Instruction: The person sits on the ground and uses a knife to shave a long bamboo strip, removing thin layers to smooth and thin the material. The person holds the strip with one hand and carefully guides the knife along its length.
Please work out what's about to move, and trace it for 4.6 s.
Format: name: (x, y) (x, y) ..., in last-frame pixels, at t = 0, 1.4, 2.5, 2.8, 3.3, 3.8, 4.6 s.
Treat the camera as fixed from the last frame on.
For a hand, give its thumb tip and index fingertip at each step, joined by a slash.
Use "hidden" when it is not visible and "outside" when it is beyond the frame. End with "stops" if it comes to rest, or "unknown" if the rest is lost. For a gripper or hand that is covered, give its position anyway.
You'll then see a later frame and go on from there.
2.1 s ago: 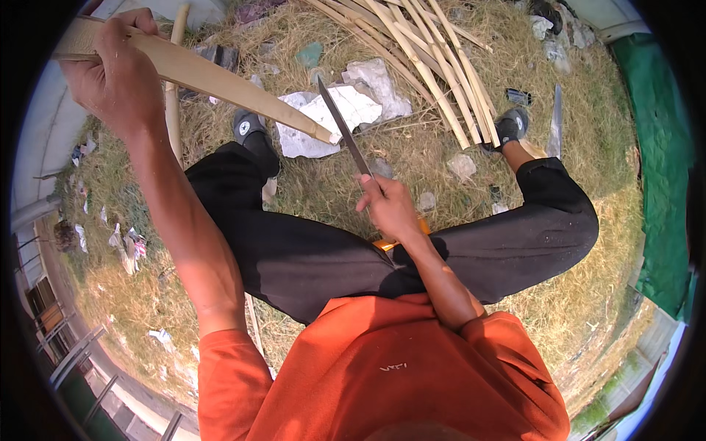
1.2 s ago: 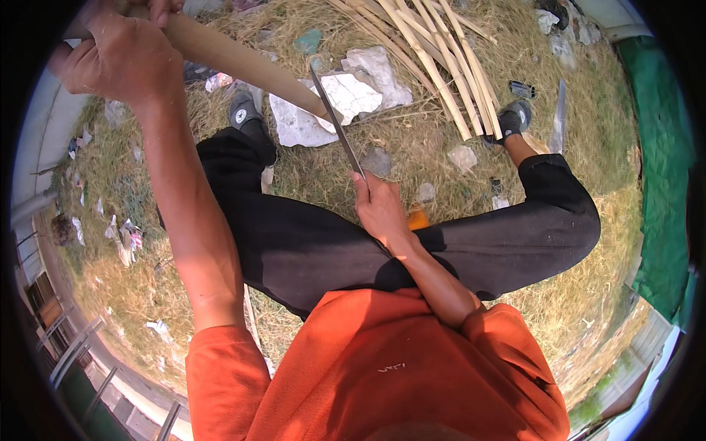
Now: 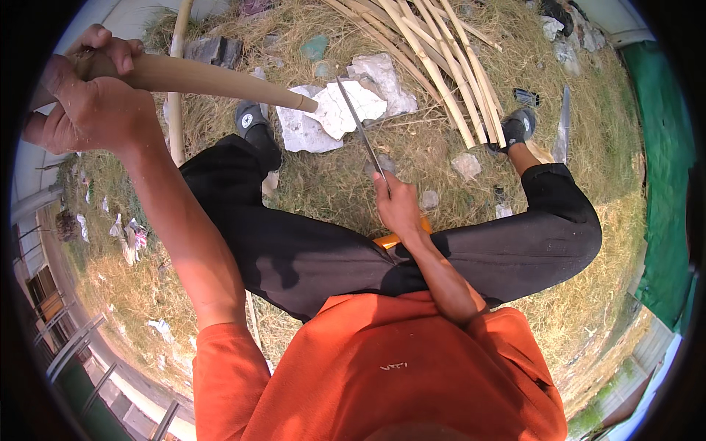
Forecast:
long flat bamboo strip: (193, 76) (160, 136) (169, 128) (167, 132) (153, 135) (114, 136) (129, 127)
machete with wooden handle: (362, 132) (312, 144) (306, 133) (310, 143) (309, 140) (310, 124) (322, 142)
right hand: (378, 177)/(379, 181) (330, 179)/(335, 182) (326, 175)/(328, 178) (327, 176)/(330, 182) (326, 174)/(332, 180) (331, 165)/(339, 175) (331, 165)/(336, 170)

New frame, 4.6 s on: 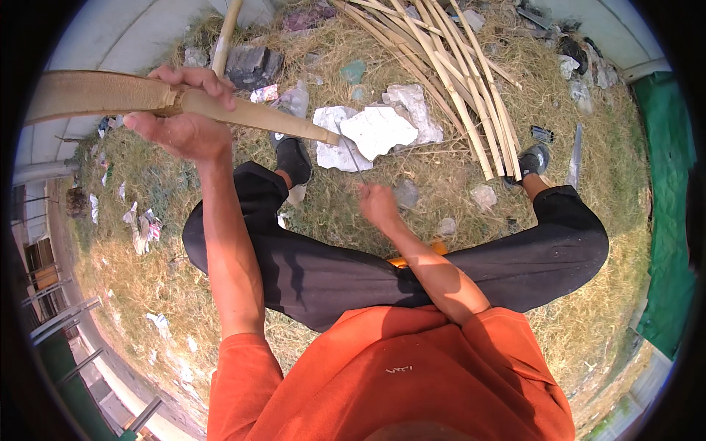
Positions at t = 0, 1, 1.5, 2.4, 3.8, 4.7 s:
long flat bamboo strip: (199, 105) (204, 98) (205, 49) (211, 79) (204, 116) (208, 119)
machete with wooden handle: (354, 161) (356, 163) (350, 151) (335, 154) (353, 157) (341, 149)
left hand: (122, 126)/(181, 74) (125, 115)/(188, 67) (157, 61)/(220, 32) (170, 66)/(202, 52) (131, 89)/(169, 82) (132, 89)/(170, 88)
right hand: (360, 183)/(364, 189) (363, 184)/(370, 193) (365, 184)/(369, 195) (342, 176)/(343, 181) (364, 184)/(368, 189) (355, 183)/(361, 188)

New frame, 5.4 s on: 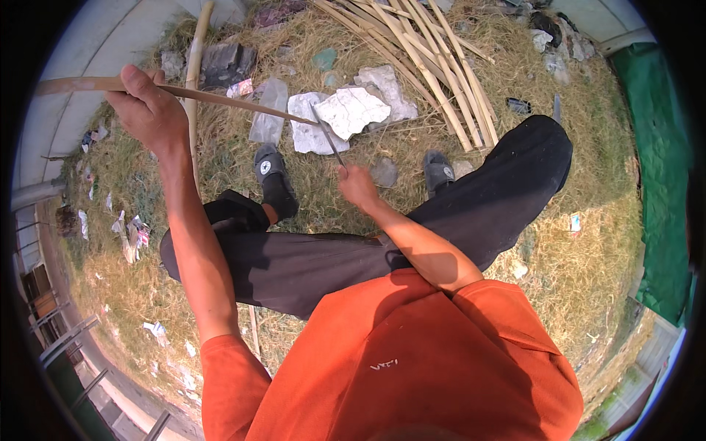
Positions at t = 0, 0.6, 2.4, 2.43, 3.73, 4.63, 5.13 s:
long flat bamboo strip: (182, 93) (179, 96) (178, 98) (180, 99) (170, 104) (183, 122) (172, 116)
left hand: (135, 68)/(134, 76) (135, 65)/(131, 78) (128, 66)/(131, 73) (127, 69)/(133, 76) (127, 77)/(135, 88) (123, 109)/(129, 125) (119, 89)/(126, 111)

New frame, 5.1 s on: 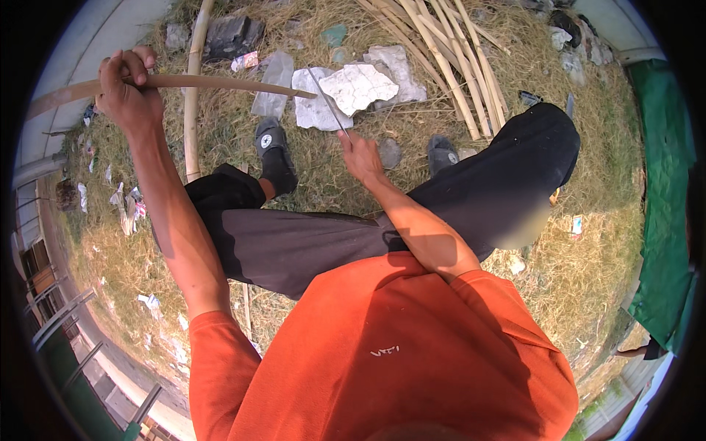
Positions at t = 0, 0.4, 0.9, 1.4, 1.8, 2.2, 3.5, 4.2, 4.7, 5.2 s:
long flat bamboo strip: (171, 80) (176, 82) (176, 79) (175, 77) (169, 49) (148, 57) (175, 58) (186, 80) (174, 81) (142, 61)
machete with wooden handle: (331, 108) (327, 100) (324, 99) (320, 101) (315, 94) (276, 56) (298, 112) (442, 65) stops
blue utility knife: hidden hidden hidden hidden hidden hidden hidden (565, 148) (526, 124) (558, 116)
left hand: (117, 54)/(123, 76) (112, 55)/(123, 72) (115, 51)/(123, 69) (108, 60)/(118, 58) (115, 45)/(125, 38) (127, 37)/(138, 32) (131, 43)/(131, 45) (103, 88)/(107, 90) (108, 88)/(118, 101) unknown
right hand: (343, 135)/(347, 144) (339, 134)/(343, 140) (338, 135)/(343, 143) (336, 132)/(335, 142) (332, 127)/(326, 139) (302, 118)/(297, 121) (310, 129)/(317, 135) (406, 247)/(380, 226) (525, 139)/(532, 132) (554, 123)/(555, 126)

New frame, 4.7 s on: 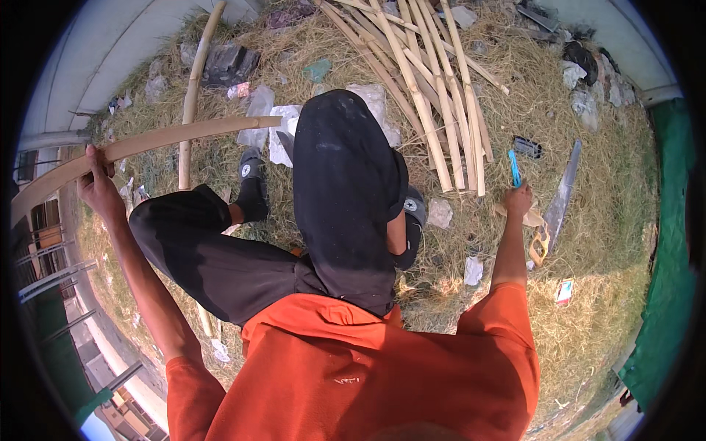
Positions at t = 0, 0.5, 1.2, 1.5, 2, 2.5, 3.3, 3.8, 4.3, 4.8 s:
long flat bamboo strip: (138, 143) (109, 136) (117, 141) (107, 160) (125, 117) (184, 56) (58, 144) (53, 171) (98, 140) (94, 156)
machete with wooden handle: (286, 143) (286, 143) (296, 158) (286, 162) (365, 171) (373, 184) stops
blue utility knife: (515, 170) (549, 162) (304, 171) (293, 184) (323, 139) (244, 136) (241, 53) (268, 238) (263, 212) (237, 193)
left hand: (91, 153)/(100, 158) (50, 136)/(66, 125) (68, 129)/(82, 120) (55, 153)/(68, 143) (92, 83)/(114, 77) (144, 43)/(169, 30) (73, 160)/(70, 137) unknown
right hand: (512, 186)/(522, 178) (542, 171)/(543, 174) (313, 180)/(323, 176) (305, 192)/(314, 189) (311, 148)/(324, 139) (241, 143)/(250, 131) (206, 96)/(210, 97) (290, 238)/(286, 216) (290, 227)/(295, 197) (255, 211)/(259, 190)

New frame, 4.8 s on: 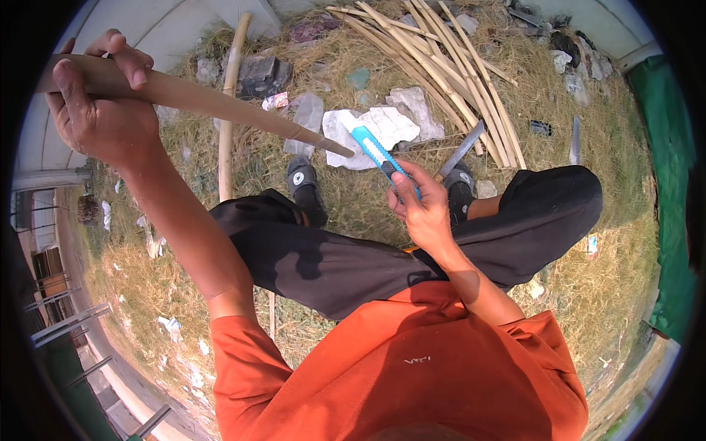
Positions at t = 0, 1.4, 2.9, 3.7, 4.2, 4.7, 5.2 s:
long flat bamboo strip: (199, 99) hidden (79, 256) (214, 231) (240, 215) (217, 176) (223, 153)
blue utility knife: (383, 160) hidden (334, 182) (283, 233) (400, 160) (290, 192) (284, 169)

